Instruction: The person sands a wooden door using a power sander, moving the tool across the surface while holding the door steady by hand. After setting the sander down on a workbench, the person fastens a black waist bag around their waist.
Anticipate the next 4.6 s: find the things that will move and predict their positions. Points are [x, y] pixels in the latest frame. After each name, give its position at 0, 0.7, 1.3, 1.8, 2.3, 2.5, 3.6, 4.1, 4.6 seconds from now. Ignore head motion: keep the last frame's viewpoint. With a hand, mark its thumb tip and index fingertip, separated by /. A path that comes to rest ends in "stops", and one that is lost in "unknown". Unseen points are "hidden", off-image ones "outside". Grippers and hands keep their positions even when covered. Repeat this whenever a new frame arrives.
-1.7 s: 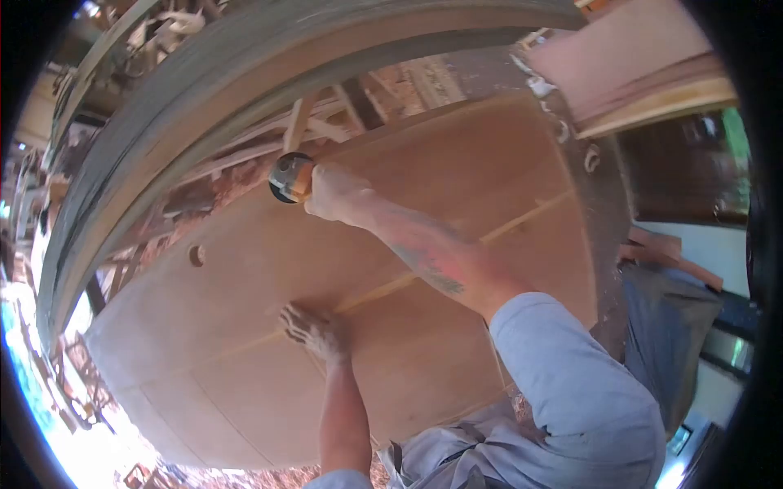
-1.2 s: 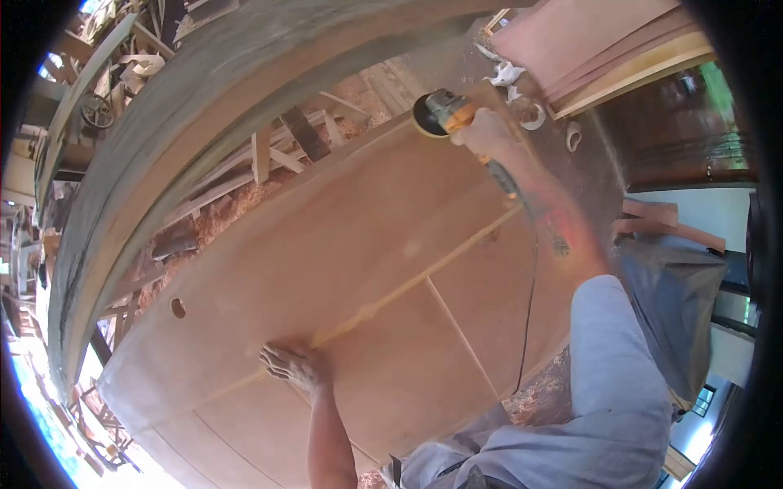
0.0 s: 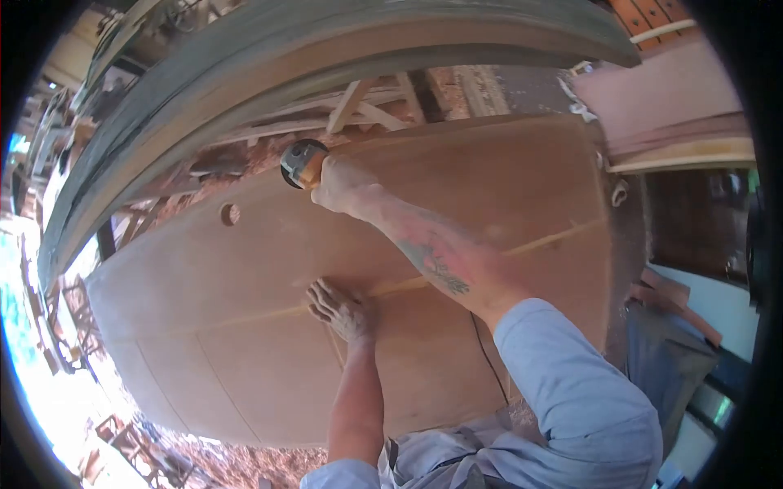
orange and gray power sander: [313, 170] [577, 138] [585, 132] [577, 131] [597, 142] [602, 152] [601, 129] [597, 125] [576, 128]
left hand: [352, 287]/[318, 278] [342, 283]/[311, 275] [462, 279]/[429, 275] stops
right hand: [322, 190]/[334, 175] [572, 145]/[578, 141] [579, 135]/[586, 134] [576, 143]/[580, 142] [593, 146]/[599, 150] [598, 158]/[602, 162] [596, 133]/[601, 137] [591, 128]/[598, 130] [574, 144]/[575, 139]

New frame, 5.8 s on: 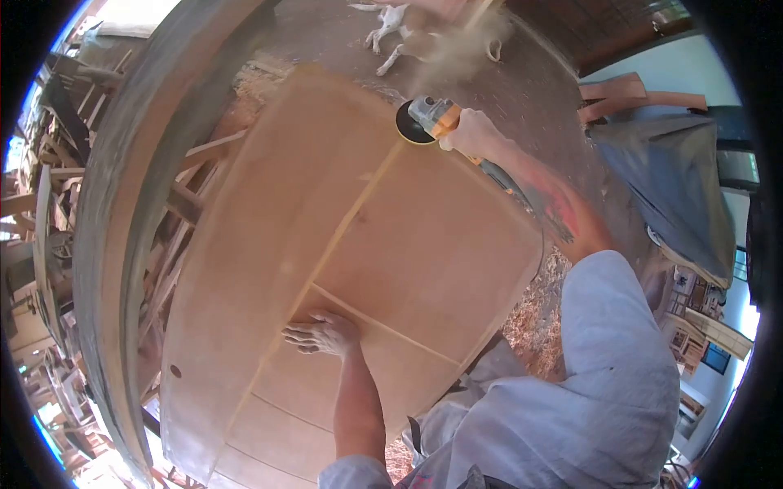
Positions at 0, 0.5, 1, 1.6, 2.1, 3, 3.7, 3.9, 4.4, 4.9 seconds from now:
orange and gray power sander: [448, 125] [527, 209] [561, 262] [589, 316] [584, 387] [587, 408] [553, 477] outside [583, 464] [607, 438]
left hand: [312, 309]/[285, 325] [310, 308]/[284, 323] [306, 307]/[282, 323] [326, 303]/[295, 303] [293, 335]/[266, 326] [535, 421]/[530, 420] [541, 469]/[537, 463] [562, 419]/[563, 416] [574, 392]/[574, 385] [614, 427]/[600, 428]
right hand: [447, 141]/[459, 131] [515, 222]/[524, 207] [548, 270]/[555, 263] [577, 317]/[581, 313] [571, 381]/[576, 370] [581, 400]/[584, 392] [552, 476]/[551, 471] outside/[542, 488] [582, 471]/[584, 463] [601, 440]/[605, 432]

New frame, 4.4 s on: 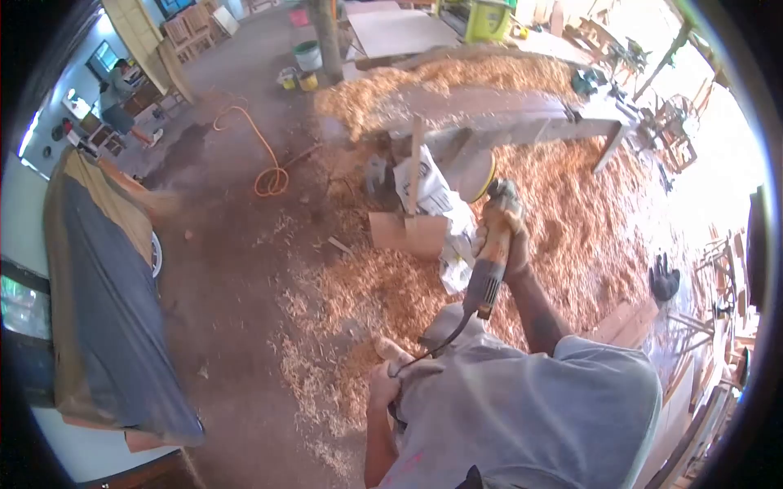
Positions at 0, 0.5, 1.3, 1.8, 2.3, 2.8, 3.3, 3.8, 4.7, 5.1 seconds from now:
orange and gray power sander: [495, 238] [384, 164] [388, 105] stops
left hand: [402, 368]/[391, 359] [366, 229]/[389, 223] [384, 133]/[369, 134] [358, 154]/[341, 144] [346, 263]/[352, 267] [328, 266]/[330, 263] [340, 264]/[341, 262] [290, 265]/[295, 265] [263, 282]/[264, 276] [336, 225]/[341, 220]
right hand: [507, 210]/[486, 218] [394, 153]/[374, 158] [388, 172]/[392, 166] [410, 269]/[420, 271] [350, 320]/[356, 326] [361, 308]/[368, 313] [381, 312]/[383, 309] [367, 250]/[370, 247] [326, 234]/[325, 235] [430, 246]/[435, 251]

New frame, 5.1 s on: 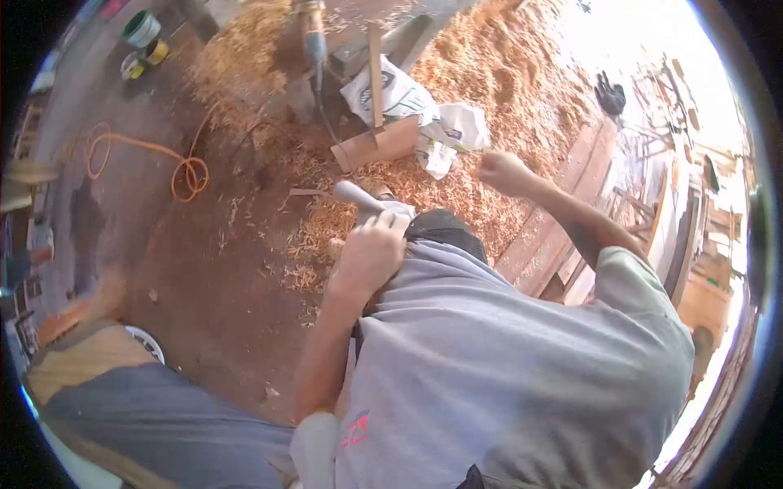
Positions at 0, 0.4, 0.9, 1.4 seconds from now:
left hand: [398, 235]/[397, 224] [425, 243]/[415, 242] [368, 263]/[364, 269] [373, 291]/[367, 289]
right hand: [478, 187]/[481, 187] [491, 319]/[477, 333] [512, 240]/[493, 245] [501, 255]/[497, 252]

